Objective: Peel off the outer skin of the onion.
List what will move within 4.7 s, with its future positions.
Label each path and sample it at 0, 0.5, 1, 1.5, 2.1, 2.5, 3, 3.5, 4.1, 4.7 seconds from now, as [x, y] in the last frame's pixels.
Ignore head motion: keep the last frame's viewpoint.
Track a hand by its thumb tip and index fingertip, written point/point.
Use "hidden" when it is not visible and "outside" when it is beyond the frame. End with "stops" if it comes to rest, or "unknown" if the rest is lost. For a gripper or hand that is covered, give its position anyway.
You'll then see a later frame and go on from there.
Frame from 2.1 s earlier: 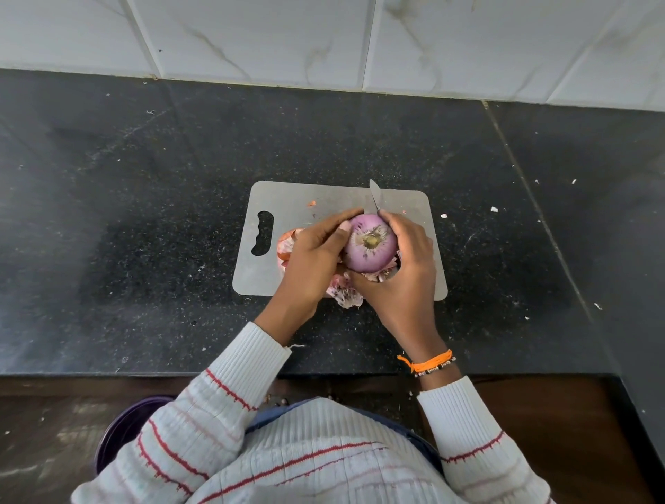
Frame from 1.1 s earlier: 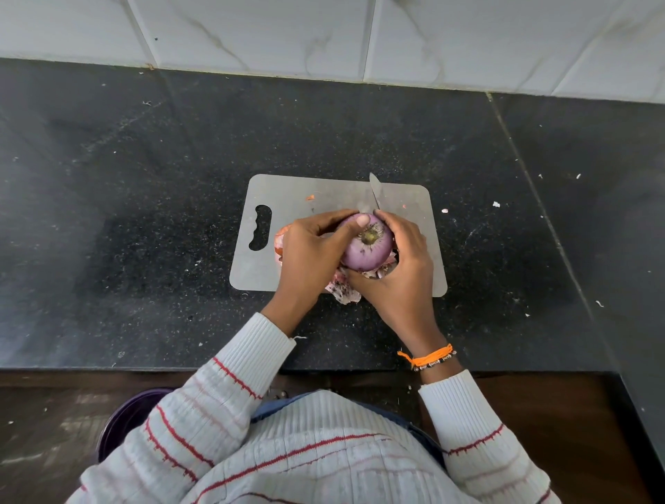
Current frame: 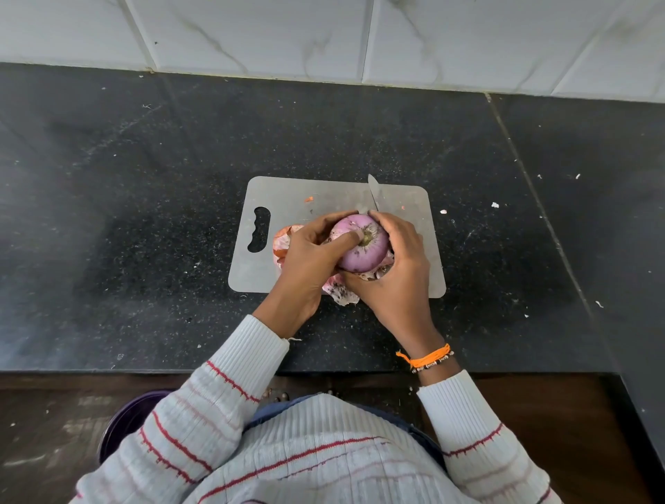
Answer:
left hand: [358, 233]/[358, 215] [351, 230]/[356, 209] [344, 209]/[352, 209] [347, 217]/[360, 209] [358, 225]/[358, 212] [377, 232]/[362, 213] [380, 232]/[367, 214] [381, 238]/[366, 215] stops
right hand: [337, 268]/[371, 214] [333, 274]/[365, 215] [342, 266]/[382, 215] [340, 265]/[384, 215] [342, 270]/[384, 220] [346, 265]/[384, 218] [347, 265]/[384, 220] [347, 261]/[384, 221] [346, 269]/[379, 227] [341, 268]/[376, 224]

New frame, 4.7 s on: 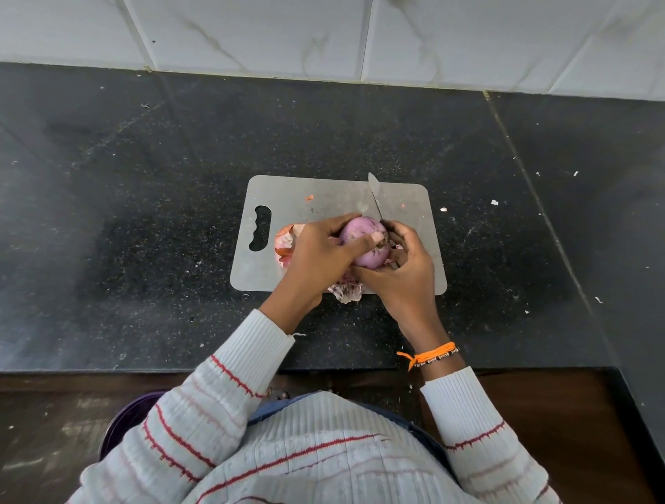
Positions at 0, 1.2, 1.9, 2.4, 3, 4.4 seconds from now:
red onion: [365, 243] [365, 237] [364, 238] [361, 237] [373, 221] [368, 238]
left hand: [379, 236]/[367, 219] [370, 225]/[367, 212] [370, 220]/[364, 214] [380, 222]/[376, 202] [356, 211]/[375, 218] [364, 240]/[367, 211]
right hand: [343, 266]/[378, 221] [354, 257]/[374, 223] [349, 263]/[375, 223] [347, 262]/[372, 221] [364, 248]/[380, 206] [379, 219]/[372, 206]

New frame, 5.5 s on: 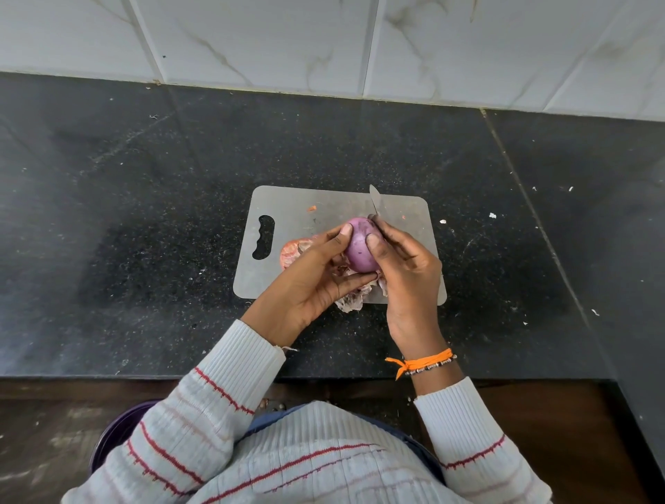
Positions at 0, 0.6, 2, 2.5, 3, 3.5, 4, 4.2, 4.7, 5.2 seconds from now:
red onion: [363, 245] [363, 248] [365, 251] [366, 246] [363, 246] [361, 242] [359, 243] [361, 245] [363, 244] [375, 236]
left hand: [353, 228]/[365, 230] [355, 232]/[365, 236] [362, 237]/[363, 238] [358, 231]/[360, 234] [357, 230]/[361, 231] [358, 228]/[367, 225] [356, 229]/[364, 225] [354, 233]/[362, 227] [359, 232]/[362, 224] [351, 230]/[358, 212]
right hand: [368, 239]/[376, 216] [379, 243]/[383, 218] [382, 248]/[386, 228] [400, 236]/[389, 252] [379, 241]/[382, 233] [373, 237]/[376, 222] [371, 233]/[373, 224] [382, 235]/[374, 227] [385, 231]/[379, 230] [391, 236]/[389, 212]

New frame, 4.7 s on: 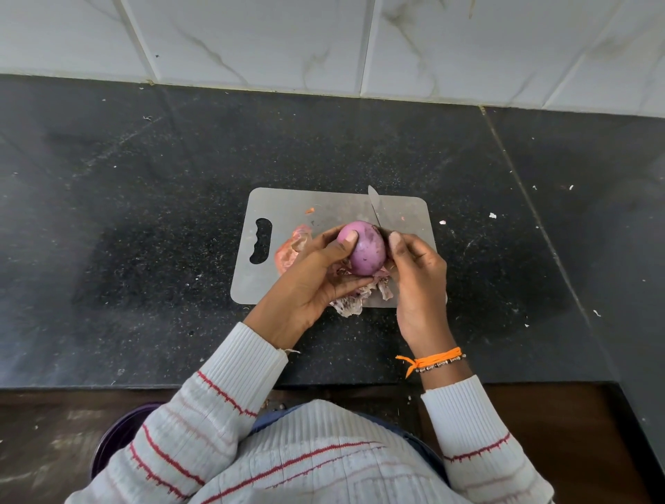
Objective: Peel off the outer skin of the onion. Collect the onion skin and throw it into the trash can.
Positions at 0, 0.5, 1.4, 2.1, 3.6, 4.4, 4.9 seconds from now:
red onion: [363, 248] [374, 240] [360, 250] [377, 251] [412, 205] stops
black-handled knife: [379, 215] [379, 215] [379, 215] [379, 215] [396, 230] [393, 234] [364, 237]
pile of onion skins: [349, 297] [349, 297] [349, 297] [349, 297] [366, 245] [349, 270] [354, 267]
left hand: [358, 237]/[360, 228] [350, 234]/[356, 215] [336, 221]/[355, 217] [346, 230]/[354, 228] [343, 253]/[347, 215] [347, 311]/[350, 238] [351, 294]/[342, 232]
right hand: [384, 235]/[378, 234] [391, 242]/[388, 215] [380, 250]/[373, 223] [409, 238]/[366, 243] [395, 269]/[400, 247] [396, 271]/[392, 255] [383, 252]/[382, 237]

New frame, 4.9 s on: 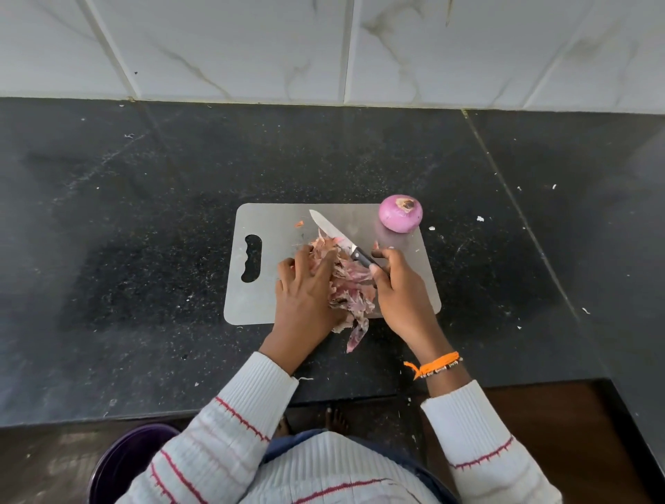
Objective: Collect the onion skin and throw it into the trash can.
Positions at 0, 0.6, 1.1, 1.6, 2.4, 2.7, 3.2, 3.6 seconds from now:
black-handled knife: [354, 250] [418, 274] [360, 264] [383, 246] stops
pile of onion skins: [345, 285] [346, 283] [341, 281] [335, 285] [330, 274] [323, 269] [266, 282] [96, 406]
left hand: [345, 307]/[332, 245] [358, 329]/[352, 251] [345, 306]/[323, 236] [315, 315]/[312, 221] [323, 296]/[324, 250] [313, 283]/[314, 274] [271, 302]/[261, 289] [116, 422]/[98, 415]
right hand: [374, 264]/[373, 248] [437, 308]/[435, 291] [382, 291]/[377, 272] [352, 300]/[390, 250] [340, 280]/[327, 238] [325, 268]/[316, 243] [261, 286]/[268, 287] [94, 408]/[96, 410]

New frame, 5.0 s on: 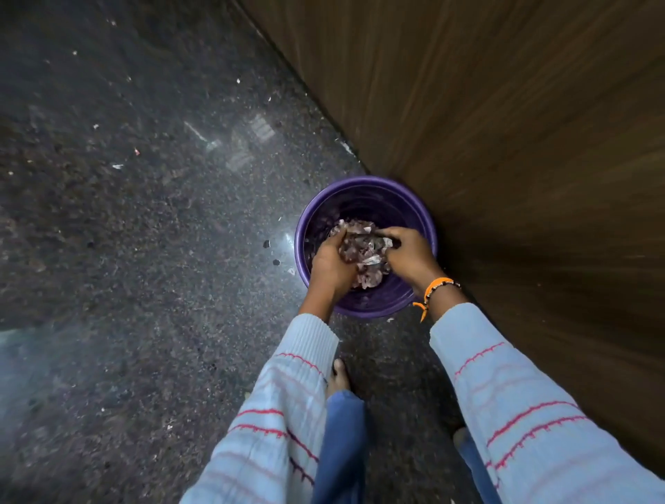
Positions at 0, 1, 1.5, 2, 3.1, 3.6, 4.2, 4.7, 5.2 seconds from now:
pile of onion skins: [365, 253] [338, 247] stops

